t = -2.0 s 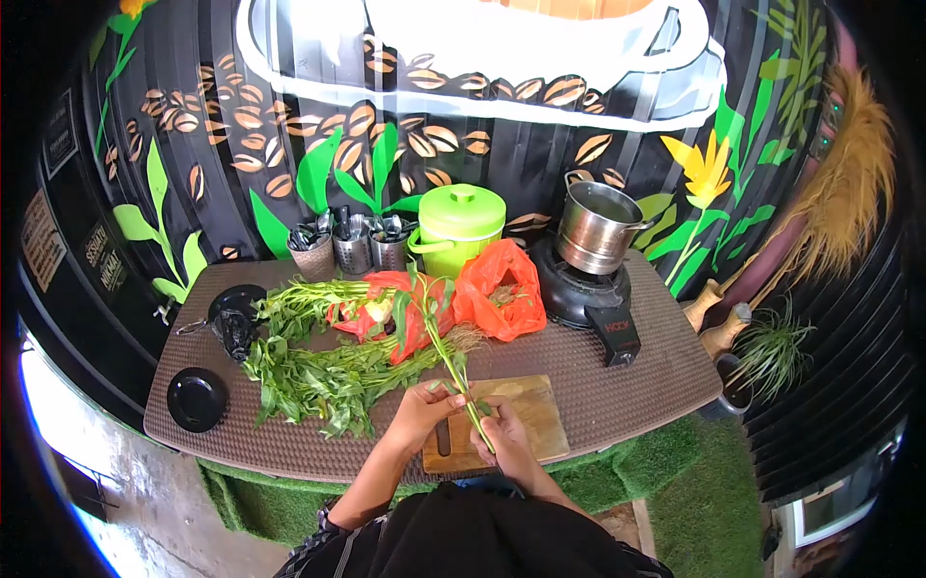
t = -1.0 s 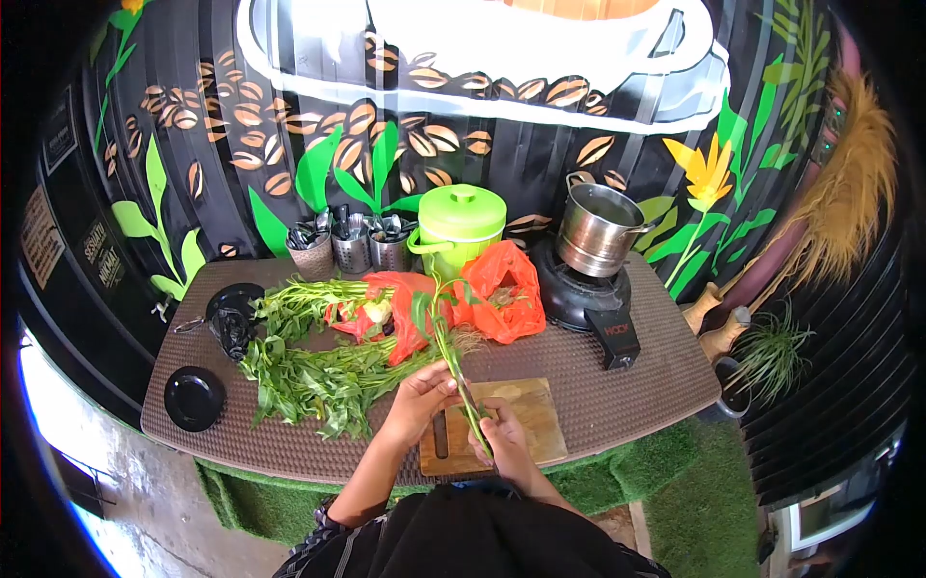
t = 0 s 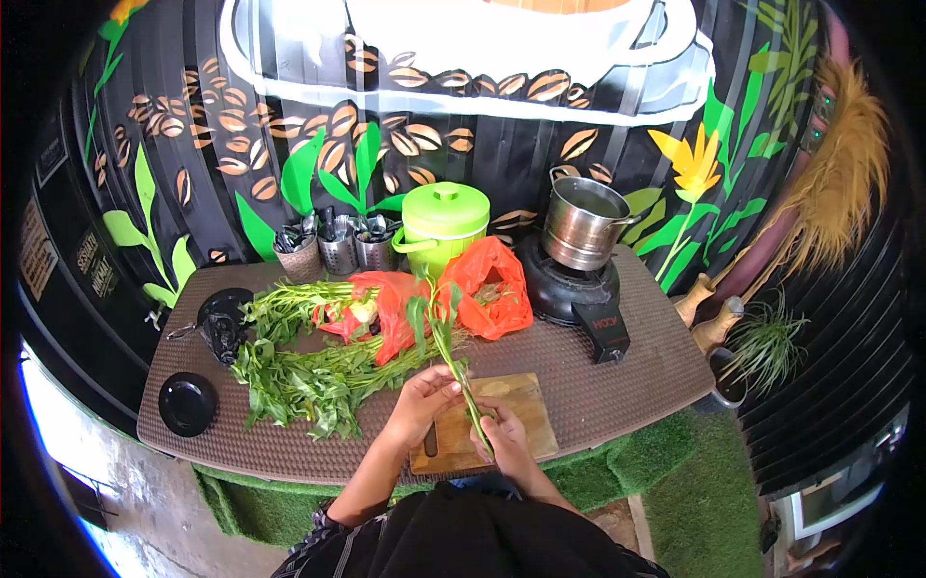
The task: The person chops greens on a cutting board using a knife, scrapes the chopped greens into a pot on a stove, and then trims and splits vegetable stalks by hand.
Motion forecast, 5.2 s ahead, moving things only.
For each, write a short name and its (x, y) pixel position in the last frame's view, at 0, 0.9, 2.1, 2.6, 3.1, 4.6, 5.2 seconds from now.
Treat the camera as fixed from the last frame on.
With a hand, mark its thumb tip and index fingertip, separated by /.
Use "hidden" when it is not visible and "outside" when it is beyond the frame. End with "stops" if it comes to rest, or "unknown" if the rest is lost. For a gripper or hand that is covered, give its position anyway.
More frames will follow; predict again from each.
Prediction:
leafy green vegetable stalk: (453, 368) (446, 369) (451, 373) (448, 373) (435, 377) (458, 385) (456, 384)
left hand: (455, 385)/(459, 372) (445, 385)/(451, 375) (457, 391)/(462, 390) (455, 392)/(461, 389) (435, 377)/(433, 375) (450, 383)/(461, 376) (449, 387)/(454, 389)
right hand: (481, 417)/(472, 399) (473, 415)/(464, 400) (478, 416)/(474, 398) (474, 415)/(473, 400) (463, 434)/(456, 397) (474, 439)/(473, 396) (474, 434)/(470, 402)

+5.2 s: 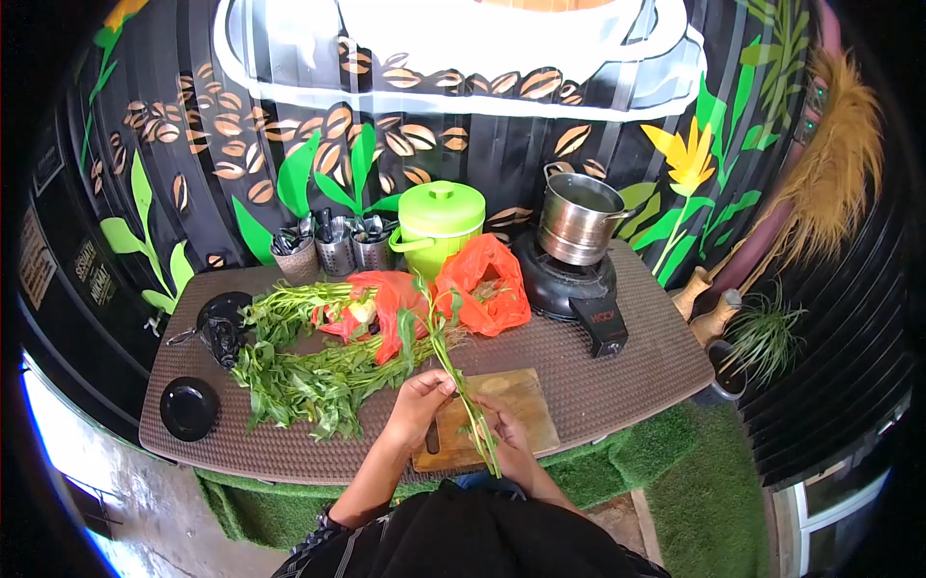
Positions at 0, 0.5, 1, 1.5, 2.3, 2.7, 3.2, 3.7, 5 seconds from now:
left hand: (449, 383)/(455, 384) (446, 383)/(447, 385) (448, 380)/(451, 380) (438, 368)/(445, 360) (446, 376)/(454, 371) (451, 377)/(457, 372) (458, 380)/(462, 376) (450, 373)/(454, 371) (445, 368)/(454, 368)
right hand: (475, 428)/(471, 396) (467, 423)/(466, 391) (469, 419)/(467, 388) (474, 416)/(469, 388) (470, 405)/(468, 383) (472, 403)/(472, 384) (476, 404)/(478, 386) (475, 409)/(477, 389) (478, 415)/(477, 395)

